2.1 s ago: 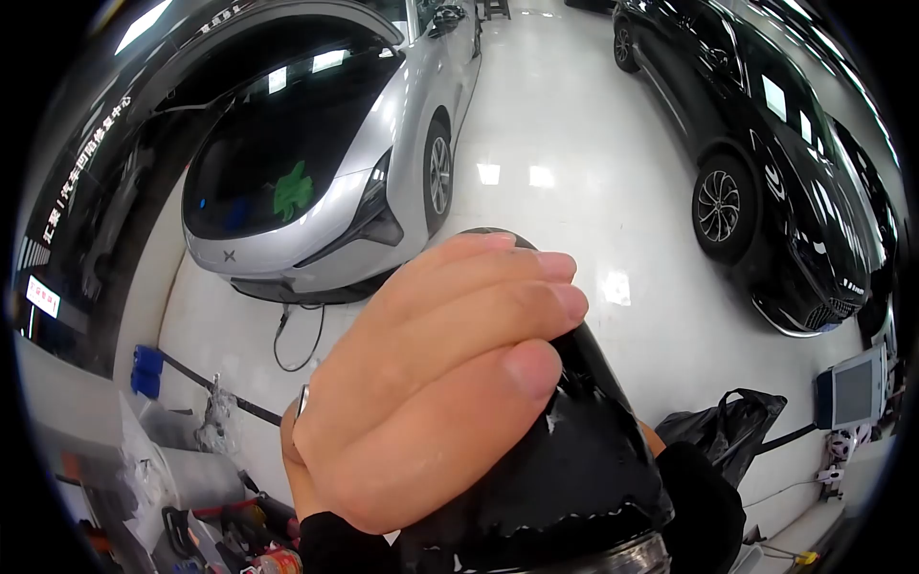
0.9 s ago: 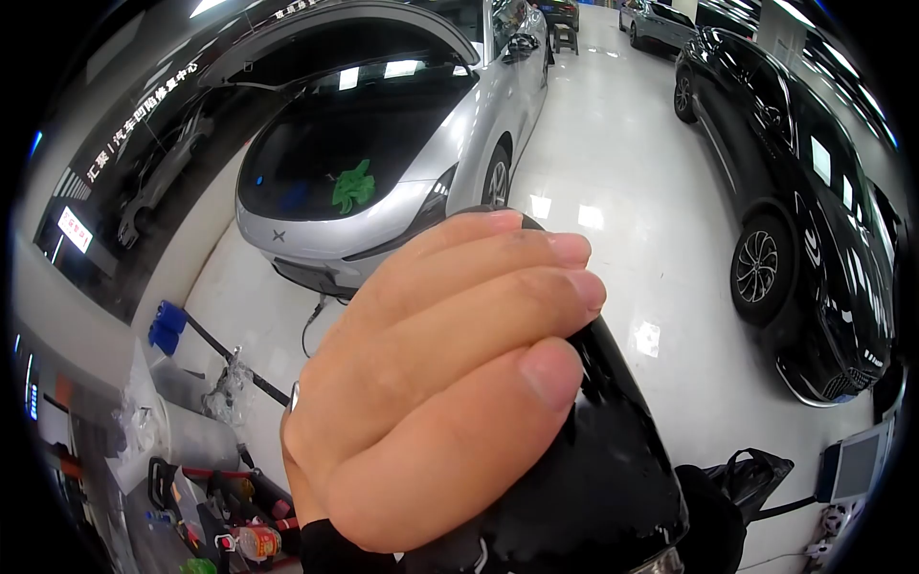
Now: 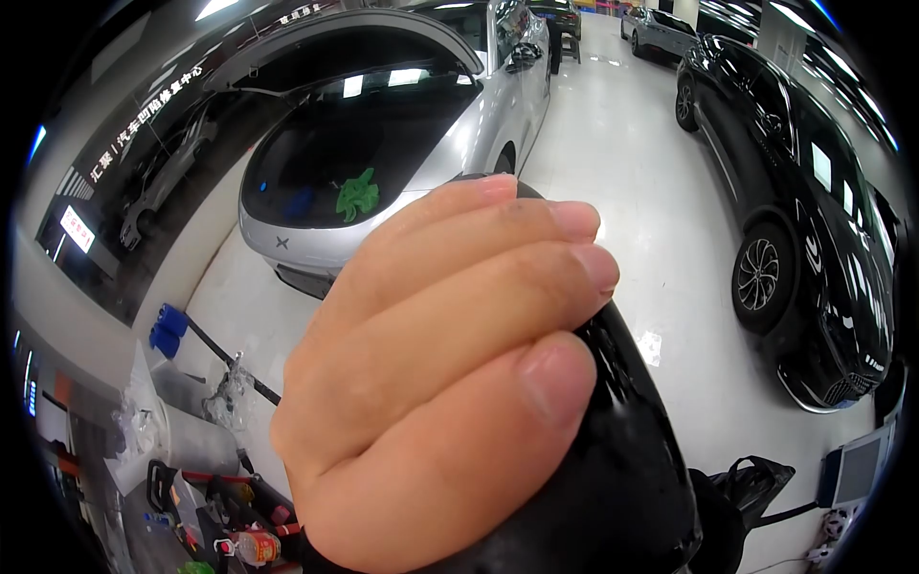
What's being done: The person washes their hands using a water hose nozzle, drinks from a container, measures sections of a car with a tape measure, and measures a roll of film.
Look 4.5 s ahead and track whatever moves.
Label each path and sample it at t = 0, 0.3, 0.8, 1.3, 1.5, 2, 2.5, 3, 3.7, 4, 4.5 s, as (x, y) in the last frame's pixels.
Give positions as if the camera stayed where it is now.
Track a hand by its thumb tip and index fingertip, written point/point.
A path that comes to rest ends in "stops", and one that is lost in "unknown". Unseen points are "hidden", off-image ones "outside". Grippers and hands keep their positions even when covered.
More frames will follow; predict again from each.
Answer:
black thermos bottle: (596, 438) (592, 441) (598, 469) (600, 469) (604, 475) (623, 478) (583, 468) (497, 382) (474, 452) (479, 440) (476, 419)
black thermos lid: hidden hidden hidden hidden hidden hidden hidden (573, 355) (470, 454) (482, 443) (477, 413)
left hand: (567, 414)/(731, 284) (568, 414)/(738, 287) (565, 414)/(708, 327) (555, 419)/(776, 356) (548, 422)/(811, 391) (556, 420)/(826, 395) (582, 413)/(636, 342) (524, 410)/(497, 329) (485, 473)/(503, 445) (489, 466)/(507, 431) (491, 439)/(487, 402)
right hand: (574, 393)/(574, 393) (574, 393)/(574, 393) (571, 395)/(572, 394) (571, 397)/(573, 397) (570, 397)/(574, 397) (570, 399)/(574, 398) (573, 397)/(577, 396) (580, 349)/(572, 346) (525, 446)/(490, 465) (508, 455)/(485, 432) (502, 419)/(490, 385)

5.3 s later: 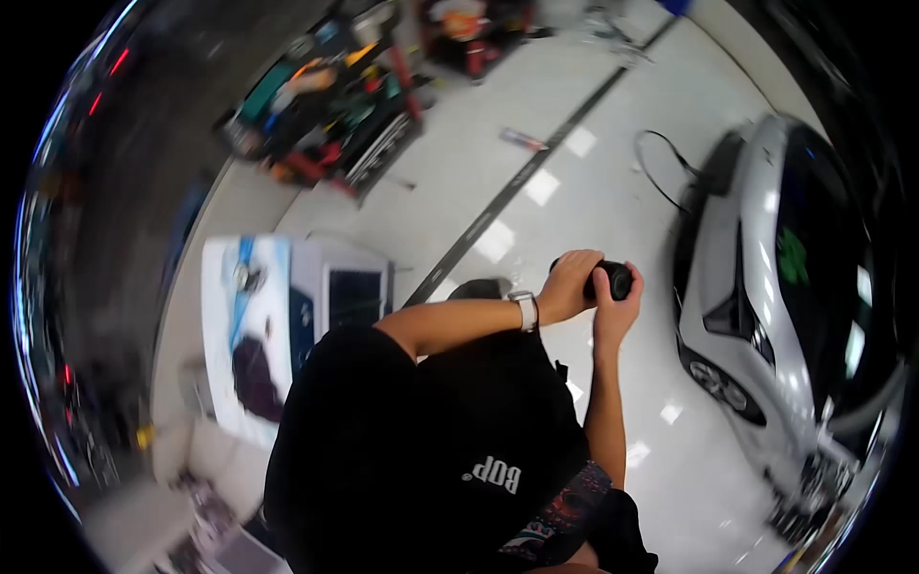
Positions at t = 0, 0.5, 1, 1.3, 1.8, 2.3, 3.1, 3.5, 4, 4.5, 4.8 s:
black thermos bottle: (592, 280) (230, 309) (218, 323) (221, 321) (221, 321) (221, 321) (221, 321) (221, 321) (221, 321) hidden hidden
black thermos lid: (617, 280) (219, 314) (199, 326) (202, 324) (202, 324) (202, 324) (202, 324) (202, 324) (202, 324) hidden hidden
tape measure: (244, 277) (244, 277) (244, 277) (244, 277) (244, 277) (244, 277) (244, 277) (249, 269) (412, 206) (655, 294) (654, 294)
left hand: (601, 287)/(599, 267) (251, 282)/(223, 294) (249, 305)/(218, 320) (377, 289)/(368, 284) (437, 323)/(435, 323) (448, 330)/(444, 330) (428, 353)/(427, 358) (262, 265)/(246, 269) (429, 210)/(427, 195) (666, 298)/(663, 291) (664, 291)/(661, 288)
right hand: (601, 272)/(627, 262) (604, 338)/(616, 327) (604, 364)/(614, 356) (583, 395)/(590, 394) (514, 453)/(511, 453) (494, 468)/(491, 460) (578, 428)/(574, 439) (630, 369)/(629, 366) (589, 304)/(612, 276) (652, 292)/(669, 291) (656, 287)/(665, 292)

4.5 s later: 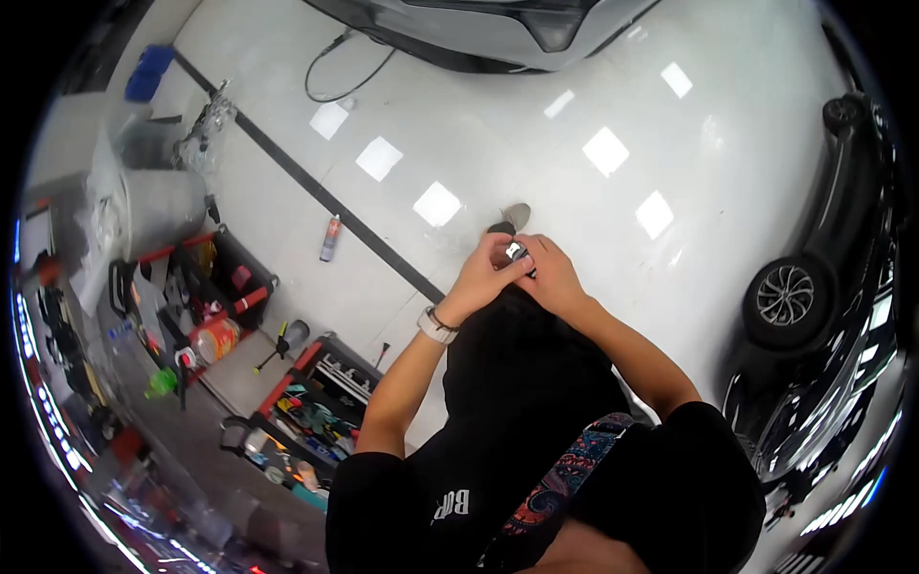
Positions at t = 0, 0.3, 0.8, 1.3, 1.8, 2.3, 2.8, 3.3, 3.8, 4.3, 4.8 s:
tape measure: (518, 255) (515, 169) (472, 110) (453, 106) (465, 100) (473, 91) (472, 90) (479, 118) (459, 122) (437, 120) (474, 128)
left hand: (527, 262)/(517, 242) (513, 163)/(508, 163) (463, 69)/(459, 67) (461, 59)/(457, 59) (464, 60)/(455, 60) (466, 62)/(457, 64) (465, 62)/(456, 63) (468, 80)/(460, 82) (471, 130)/(466, 121) (449, 143)/(446, 133) (454, 162)/(454, 157)
right hand: (515, 273)/(517, 239) (506, 174)/(514, 154) (472, 114)/(471, 118) (450, 99)/(447, 105) (457, 90)/(455, 94) (467, 80)/(467, 84) (463, 80)/(463, 84) (464, 109)/(463, 111) (452, 116)/(452, 120) (430, 111)/(432, 119) (467, 124)/(473, 129)

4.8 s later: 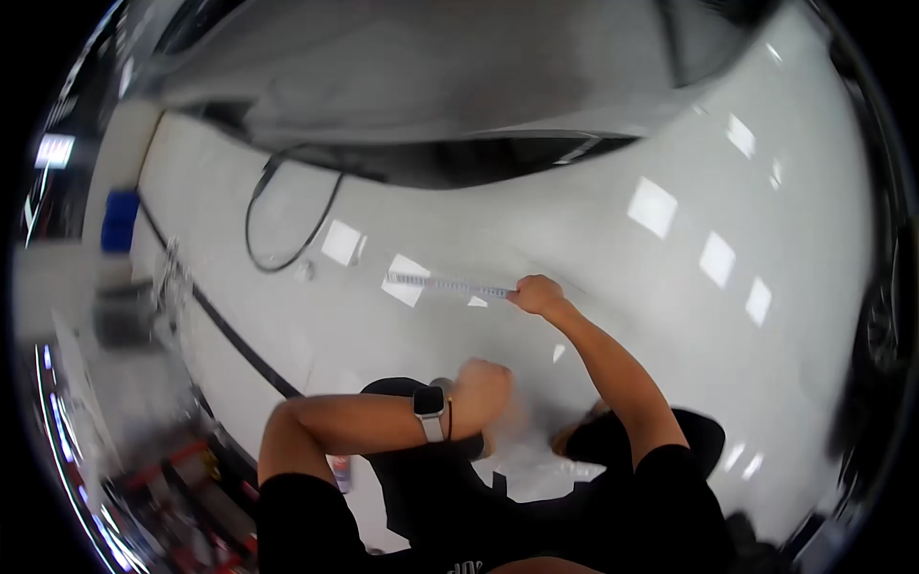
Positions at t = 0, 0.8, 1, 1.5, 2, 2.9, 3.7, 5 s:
tape measure: (523, 296) (803, 543) (839, 502) hidden hidden hidden hidden hidden
left hand: (502, 404)/(499, 392) outside (767, 422)/(731, 427) unknown
right hand: (509, 293)/(521, 297) (813, 527)/(805, 532) (846, 484)/(840, 491) unknown

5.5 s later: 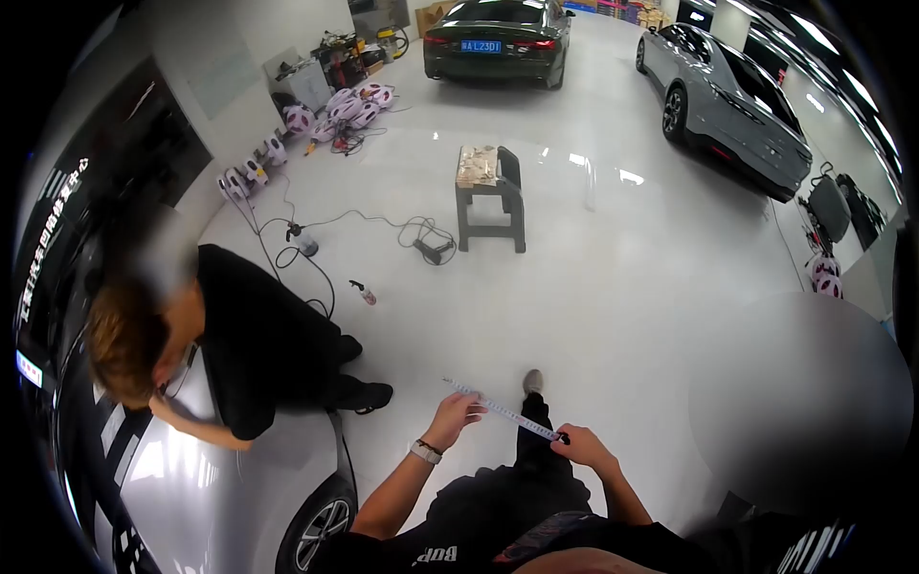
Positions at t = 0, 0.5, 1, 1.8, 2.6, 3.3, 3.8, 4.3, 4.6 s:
tape measure: (561, 439) (524, 265) (472, 187) (323, 144) (273, 162) (217, 184) (169, 213) (154, 223) (156, 233)
left hand: (473, 395)/(478, 397) (433, 311)/(439, 311) (369, 233)/(372, 233) (329, 252)/(333, 256) (227, 258)/(231, 261) (144, 238)/(136, 238) (157, 239)/(155, 248) (150, 249)/(152, 248) (154, 257)/(157, 256)
right hand: (553, 445)/(558, 437) (522, 273)/(523, 267) (468, 189)/(472, 187) (322, 145)/(323, 143) (269, 168)/(275, 164) (215, 188)/(219, 184) (168, 214)/(171, 216) (159, 224)/(160, 227) (161, 234)/(162, 237)

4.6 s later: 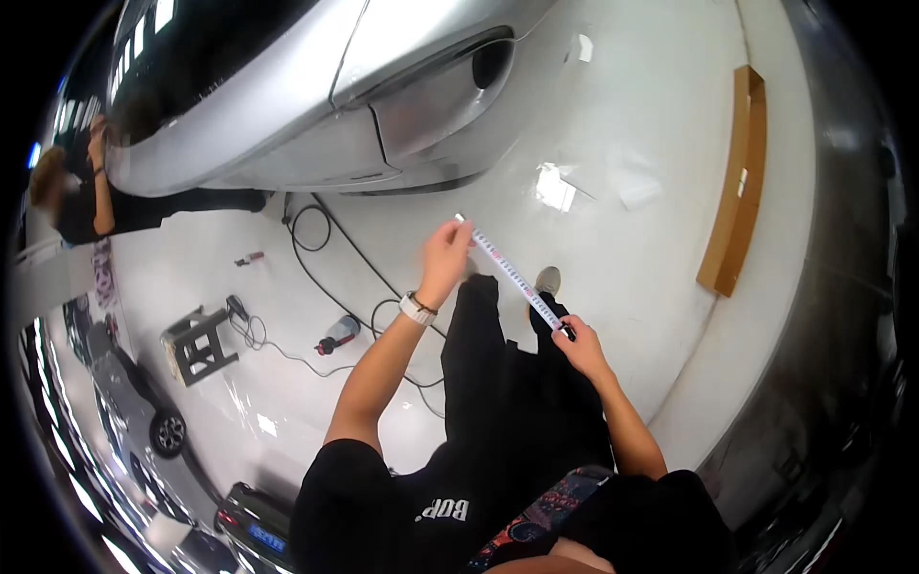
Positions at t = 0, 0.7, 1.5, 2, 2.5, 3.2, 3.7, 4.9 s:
tape measure: (567, 331) (506, 221) (517, 190) (501, 211) (456, 218) (440, 218) (428, 218) (432, 212)
left hand: (467, 227)/(471, 237) (485, 180)/(480, 182) (484, 120)/(470, 112) (447, 162)/(428, 158) (427, 196)/(427, 191) (408, 207)/(406, 206) (368, 207)/(355, 204) (394, 199)/(391, 199)
right hand: (556, 332)/(560, 325) (510, 215)/(509, 205) (514, 184)/(510, 177) (498, 206)/(494, 203) (455, 213)/(452, 210) (443, 218)/(442, 218) (431, 231)/(430, 229) (430, 206)/(429, 204)

